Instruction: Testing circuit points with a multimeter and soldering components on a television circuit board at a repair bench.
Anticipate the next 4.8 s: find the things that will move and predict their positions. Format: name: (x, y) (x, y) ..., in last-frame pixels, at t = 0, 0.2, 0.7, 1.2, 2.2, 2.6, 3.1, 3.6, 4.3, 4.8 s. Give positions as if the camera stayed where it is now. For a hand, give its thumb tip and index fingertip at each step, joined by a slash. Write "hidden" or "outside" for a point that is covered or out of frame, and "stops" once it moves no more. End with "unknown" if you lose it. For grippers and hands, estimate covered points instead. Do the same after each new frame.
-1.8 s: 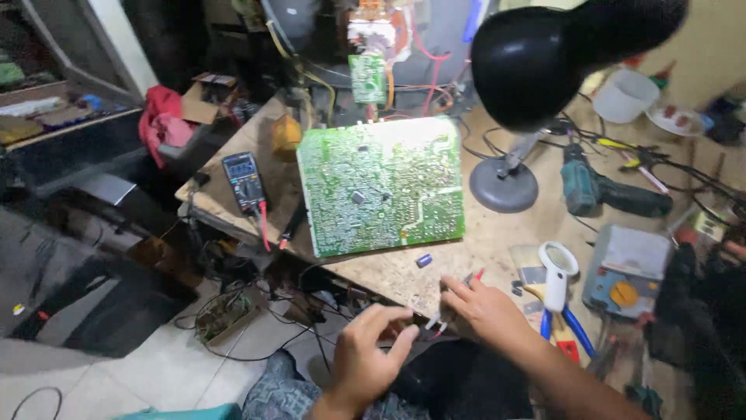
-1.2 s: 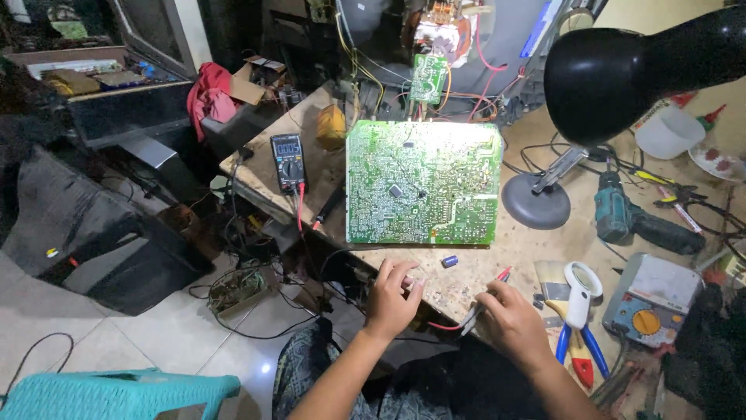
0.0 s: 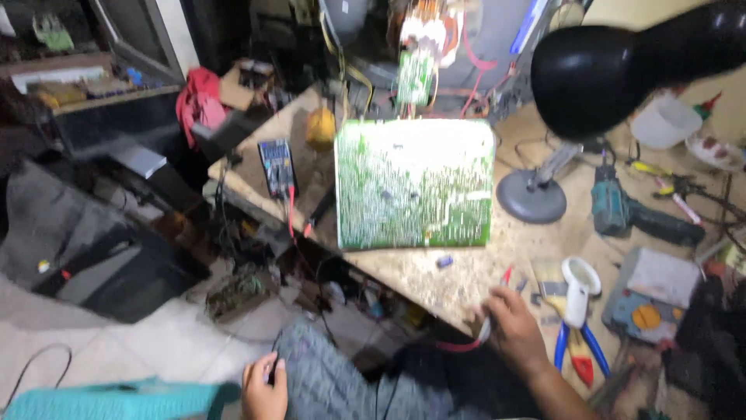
red multimeter probe: (495, 303) (501, 305) (492, 280) (492, 280) (431, 278) stops
black multimeter probe: (509, 297) (505, 318) (500, 284) (504, 289) (505, 271) (498, 269) stops
left hand: (282, 363)/(278, 354) (305, 365)/(300, 356) (447, 280)/(447, 257) (445, 265)/(452, 258) (451, 271)/(446, 266) (452, 268)/(447, 263) (451, 269)/(446, 266) (451, 270)/(449, 263) (447, 275)/(450, 258) (445, 276)/(450, 257)
right hand: (476, 313)/(484, 303) (487, 306)/(489, 284) (483, 278)/(483, 263) (479, 285)/(484, 270) (488, 255)/(485, 242) (479, 264)/(479, 252) (480, 267)/(476, 265) stops

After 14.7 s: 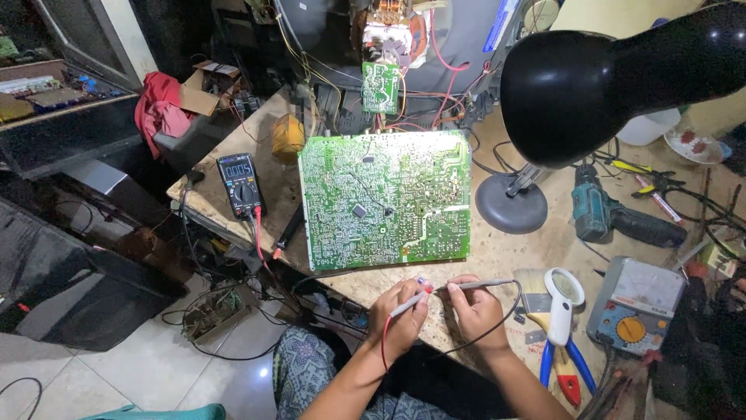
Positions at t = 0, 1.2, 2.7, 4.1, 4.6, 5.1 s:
red multimeter probe: (411, 301) (410, 302) (408, 304) (485, 312) stops
black multimeter probe: (474, 285) (475, 285) (482, 289) (482, 326) stops
left hand: (423, 297)/(425, 292) (423, 296)/(424, 294) (425, 298)/(423, 290) outside unknown
right hand: (454, 286)/(447, 289) (453, 286)/(446, 290) (460, 287)/(455, 284) (489, 330)/(479, 306) (499, 334)/(487, 305) (493, 338)/(480, 311)

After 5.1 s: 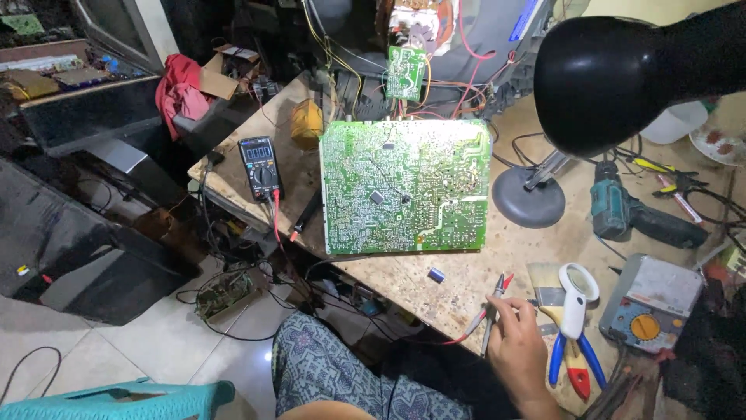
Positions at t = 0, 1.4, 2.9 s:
right hand: (500, 325)/(488, 299) (502, 246)/(503, 235) (500, 245)/(502, 241)

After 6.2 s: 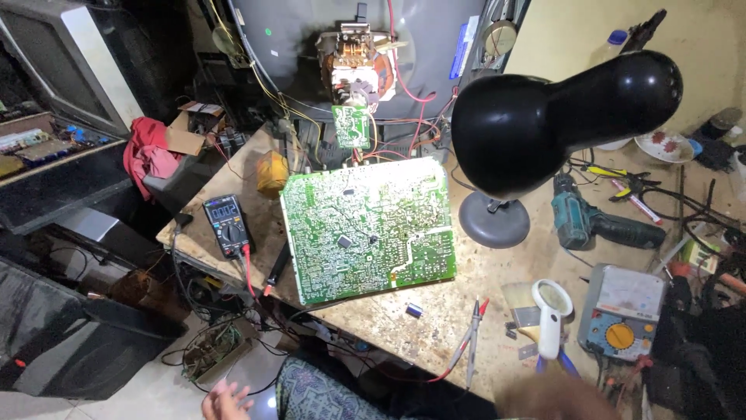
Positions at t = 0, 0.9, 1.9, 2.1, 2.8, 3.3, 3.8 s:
black and yellow desoldering pump: (281, 262) (281, 262) (255, 263) (231, 301) (266, 299) (284, 300) (236, 305)
grey soldering iron: hidden hidden (660, 364) (673, 390) (499, 263) (449, 263) (452, 265)
left hand: (220, 384)/(221, 389) (264, 299)/(261, 289) (255, 282)/(244, 280) (244, 328)/(236, 318) (269, 304)/(275, 291) (287, 310)/(300, 316) (223, 308)/(243, 304)

